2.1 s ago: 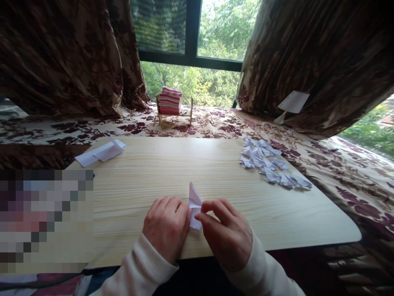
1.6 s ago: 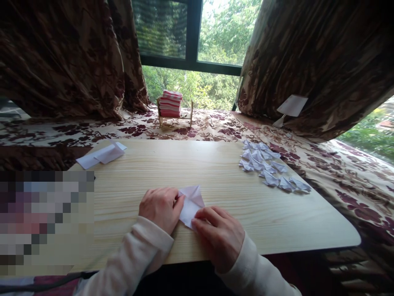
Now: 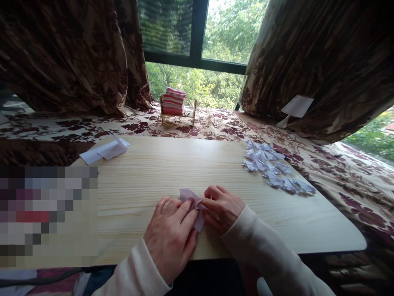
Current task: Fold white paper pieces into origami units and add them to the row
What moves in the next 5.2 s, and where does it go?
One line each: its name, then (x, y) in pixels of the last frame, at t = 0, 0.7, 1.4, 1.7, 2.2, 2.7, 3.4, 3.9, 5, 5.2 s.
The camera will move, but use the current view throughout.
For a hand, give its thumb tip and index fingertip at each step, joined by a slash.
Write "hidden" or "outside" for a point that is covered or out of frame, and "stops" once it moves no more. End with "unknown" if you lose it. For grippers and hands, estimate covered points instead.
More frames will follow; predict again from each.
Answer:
left hand: (195, 227)/(202, 209) (191, 227)/(198, 211) (187, 205)/(190, 207) (190, 218)/(193, 209) (190, 222)/(194, 208) (194, 242)/(199, 220) (209, 239)/(202, 211) (205, 238)/(203, 214) (204, 246)/(204, 220) (204, 246)/(204, 220)
right hand: (201, 211)/(199, 207) (209, 216)/(202, 214) (209, 216)/(200, 213) (209, 214)/(201, 213) (204, 215)/(196, 210) (207, 218)/(198, 214) (213, 212)/(195, 205) (203, 210)/(191, 207) (214, 215)/(200, 210) (210, 218)/(200, 214)

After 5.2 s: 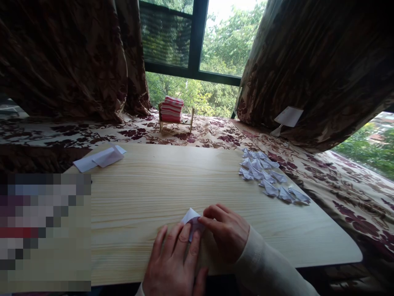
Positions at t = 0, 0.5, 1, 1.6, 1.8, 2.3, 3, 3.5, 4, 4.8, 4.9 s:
left hand: (201, 261)/(201, 232) (202, 261)/(203, 231) (203, 261)/(203, 233) (200, 261)/(202, 232) (200, 262)/(203, 232) (194, 244)/(197, 222) (184, 225)/(191, 217) (185, 225)/(194, 219) (186, 234)/(192, 223) stops
right hand: (208, 231)/(197, 226) (205, 228)/(194, 227) (213, 225)/(194, 214) (198, 226)/(188, 220) (199, 225)/(189, 221) (198, 224)/(191, 220) (199, 223)/(190, 218) (199, 225)/(191, 218) (195, 215)/(195, 218) (202, 221)/(191, 216) (198, 224)/(190, 219)

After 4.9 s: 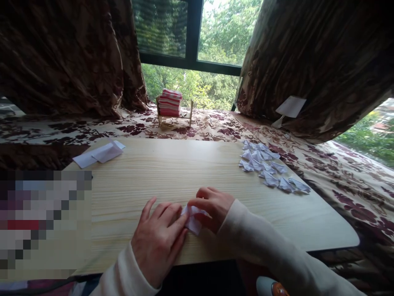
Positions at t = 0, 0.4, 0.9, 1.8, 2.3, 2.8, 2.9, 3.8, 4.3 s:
folded white origami paper: (193, 218) (193, 218) (194, 217) (195, 218) (196, 218) (198, 228) (198, 229) (193, 211) (185, 202)
left hand: (185, 225)/(194, 215) (181, 225)/(188, 212) (184, 226)/(191, 211) (185, 224)/(190, 214) (188, 212)/(187, 214) (189, 216)/(188, 216) (189, 217)/(188, 219) (185, 204)/(185, 212) (181, 194)/(187, 199)
right hand: (199, 214)/(191, 210) (198, 214)/(189, 206) (195, 213)/(190, 209) (205, 209)/(194, 199) (196, 201)/(195, 201) (197, 216)/(198, 210) (198, 218)/(196, 211) (190, 198)/(191, 208) (191, 201)/(188, 185)

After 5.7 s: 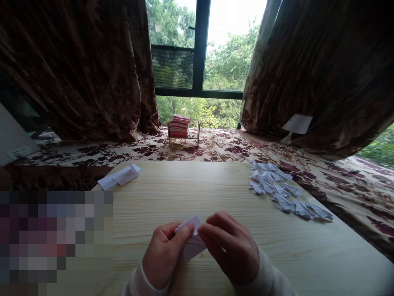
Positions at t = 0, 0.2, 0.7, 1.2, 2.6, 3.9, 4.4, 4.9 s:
folded white origami paper: (192, 237) (192, 236) (195, 234) (197, 234) (196, 247) (195, 236) (197, 242) (195, 236)
left hand: (195, 224)/(199, 239) (197, 226)/(201, 237) (200, 234)/(204, 239) (200, 233)/(205, 231) (205, 241)/(205, 253) (199, 230)/(203, 227) (203, 237)/(208, 236) (197, 231)/(201, 230)
right hand: (206, 234)/(198, 238) (204, 230)/(199, 235) (204, 227)/(206, 235) (205, 222)/(207, 232) (202, 234)/(197, 236) (200, 230)/(203, 237) (199, 230)/(201, 236) (205, 218)/(203, 234)

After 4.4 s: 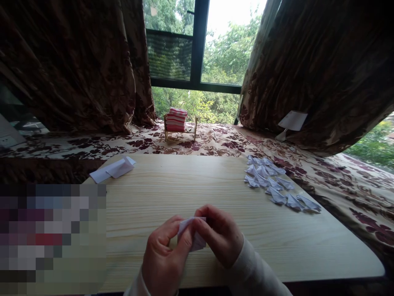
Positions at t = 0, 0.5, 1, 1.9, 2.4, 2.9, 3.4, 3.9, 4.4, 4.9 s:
folded white origami paper: (193, 233) (191, 227) (195, 236) (192, 238) (190, 232) (192, 233) (190, 235) (191, 230) (185, 223) (188, 230)
left hand: (198, 228)/(203, 227) (193, 222)/(196, 222) (199, 227)/(198, 241) (196, 227)/(202, 228) (196, 229)/(202, 232) (200, 227)/(202, 236) (199, 226)/(199, 236) (197, 226)/(194, 243) (192, 218)/(195, 219) (198, 227)/(202, 231)
right hand: (194, 221)/(197, 227) (200, 210)/(198, 225) (203, 209)/(208, 230) (205, 229)/(204, 233) (202, 225)/(200, 234) (203, 236)/(199, 237) (207, 231)/(196, 234) (202, 224)/(201, 236) (199, 224)/(194, 234) (204, 231)/(191, 220)

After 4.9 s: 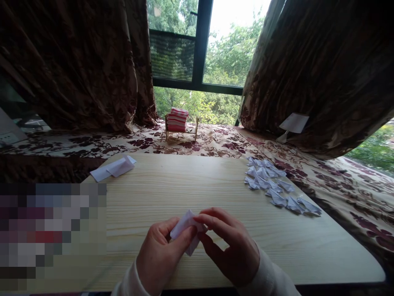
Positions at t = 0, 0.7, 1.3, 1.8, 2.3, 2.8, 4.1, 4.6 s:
folded white origami paper: (188, 230) (186, 233) (189, 236) (186, 233) (191, 244) (192, 230) (194, 220) (192, 212)
left hand: (197, 227)/(201, 232) (194, 223)/(196, 237) (196, 229)/(194, 247) (197, 229)/(199, 247) (203, 235)/(203, 256) (197, 225)/(201, 223) (190, 219)/(191, 218) (188, 217)/(195, 220)
right hand: (203, 232)/(190, 221) (205, 229)/(191, 228) (203, 227)/(199, 233) (201, 229)/(199, 231) (201, 225)/(205, 240) (202, 225)/(206, 238) (202, 219)/(204, 227) (199, 219)/(200, 228)

